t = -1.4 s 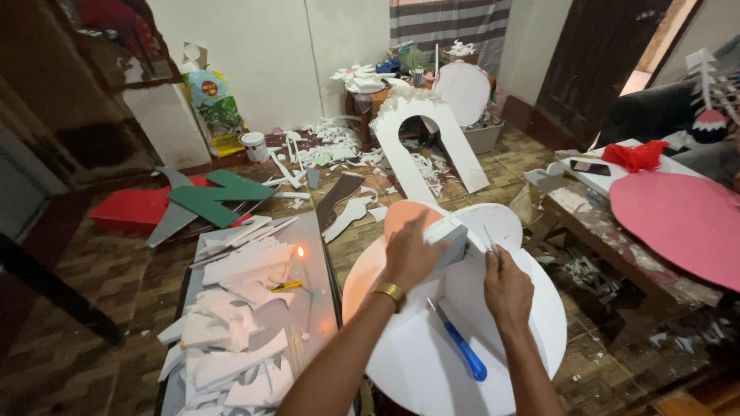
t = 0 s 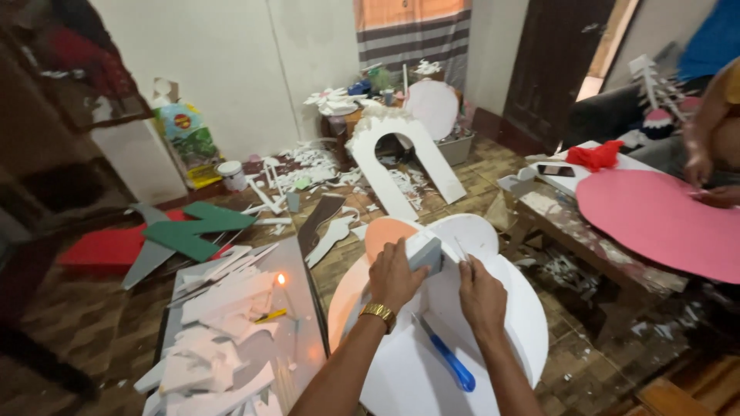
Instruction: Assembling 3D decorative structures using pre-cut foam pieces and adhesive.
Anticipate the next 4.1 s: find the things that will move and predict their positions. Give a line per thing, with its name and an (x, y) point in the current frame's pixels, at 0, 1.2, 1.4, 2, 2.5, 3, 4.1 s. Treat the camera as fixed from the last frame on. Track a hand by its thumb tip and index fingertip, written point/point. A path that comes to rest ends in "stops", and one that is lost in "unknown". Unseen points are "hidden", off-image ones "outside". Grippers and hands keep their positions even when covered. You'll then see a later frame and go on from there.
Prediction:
translucent glue stick: (460, 248) (463, 248) (464, 249) (465, 250) (466, 252) (455, 262) (447, 257)
left hand: (427, 269)/(403, 239) (411, 280)/(398, 275) (411, 282)/(398, 276) (412, 281)/(397, 272) (424, 267)/(421, 249) stops
right hand: (464, 264)/(467, 259) (466, 265)/(468, 259) (467, 264)/(470, 258) (466, 266)/(468, 259) (467, 267)/(469, 255) (463, 272)/(458, 289) (448, 269)/(449, 277)

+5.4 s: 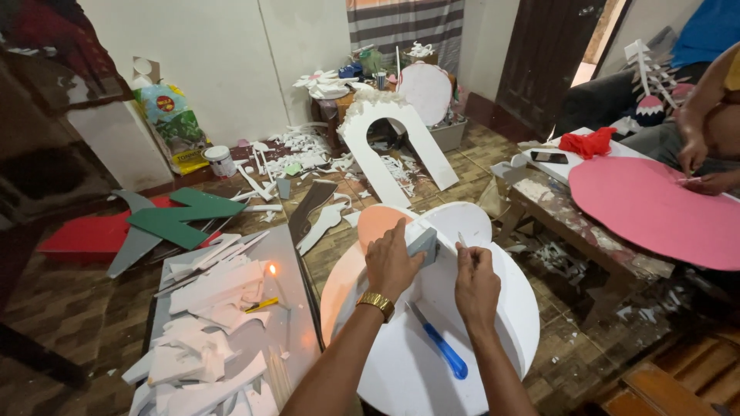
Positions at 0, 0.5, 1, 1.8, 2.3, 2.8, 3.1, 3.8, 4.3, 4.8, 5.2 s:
left hand: (422, 255)/(400, 222) (427, 253)/(402, 224) (439, 243)/(406, 215) (423, 264)/(395, 224) (426, 262)/(397, 239) (427, 267)/(395, 234) (425, 267)/(395, 235) (405, 274)/(392, 269) (412, 275)/(382, 240) (421, 260)/(404, 232) (426, 254)/(417, 235)

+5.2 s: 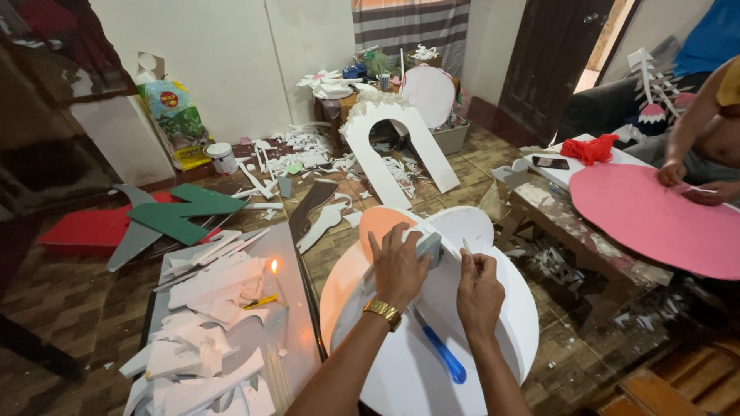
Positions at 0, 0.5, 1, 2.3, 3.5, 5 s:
translucent glue stick: (466, 246) (468, 247) (470, 248) (473, 249) (453, 356) (287, 287)
left hand: (428, 257)/(420, 237) (424, 266)/(405, 235) (428, 271)/(399, 233) (404, 284)/(393, 273) (358, 310)/(349, 294) outside
right hand: (466, 254)/(468, 263) (467, 255)/(470, 263) (470, 255)/(472, 264) (471, 258)/(476, 263) (440, 353)/(447, 349) (293, 304)/(295, 299)

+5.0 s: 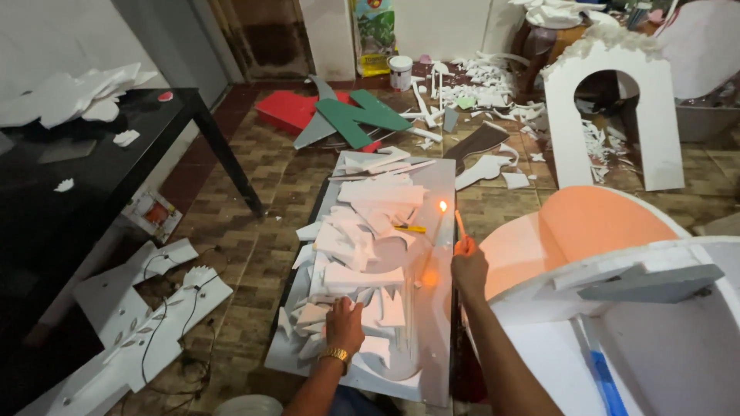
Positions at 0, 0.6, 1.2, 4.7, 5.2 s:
left hand: (354, 321)/(360, 307) (391, 328)/(390, 315) (382, 307)/(383, 308) unknown
right hand: (462, 245)/(461, 240) (459, 228)/(456, 225) (459, 232)/(456, 237) stops

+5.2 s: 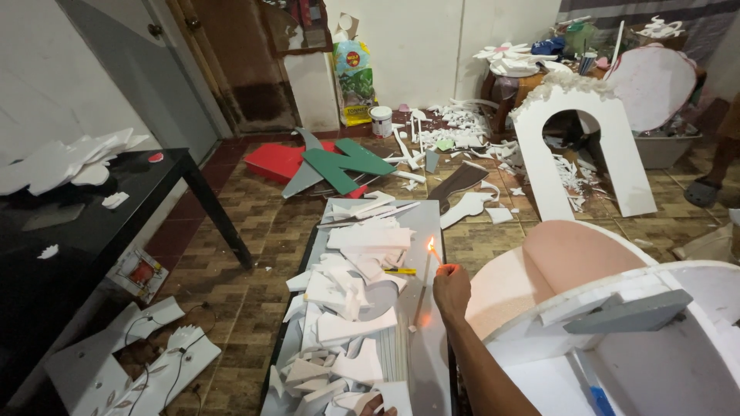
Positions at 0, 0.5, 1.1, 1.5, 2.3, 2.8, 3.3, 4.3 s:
translucent glue stick: (436, 258) (434, 255) (623, 335) (629, 359) (621, 364) (631, 292) (593, 292) (580, 294)
small white foam piece: hidden (400, 398) (504, 295) (529, 292) (540, 292) (533, 309) stops
right hand: (443, 270)/(440, 274) (440, 269)/(441, 268) (594, 344)/(586, 335) (616, 353)/(597, 358) (599, 351)/(593, 350) (660, 307)/(661, 308) (622, 296)/(625, 296) (609, 273)/(620, 274)

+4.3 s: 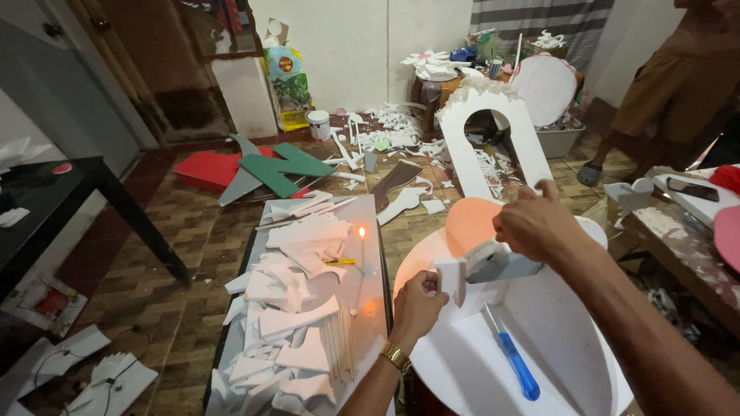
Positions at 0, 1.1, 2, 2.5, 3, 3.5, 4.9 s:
translucent glue stick: (484, 259) (471, 254) (514, 293) (540, 317) hidden hidden hidden
small white foam piece: (451, 278) (450, 279) (448, 274) (455, 261) (460, 259) (475, 255) (484, 246)
left hand: (446, 300)/(441, 287) (446, 298)/(441, 288) (443, 293)/(436, 285) (445, 282)/(440, 272) (451, 272)/(448, 267) (463, 274)/(459, 270) (476, 257)/(465, 247)
right hand: (504, 238)/(513, 238) (486, 236)/(485, 236) (528, 239)/(534, 228) (527, 302)/(522, 307) (513, 278)/(504, 283) (507, 273)/(510, 286) (503, 270)/(502, 276)

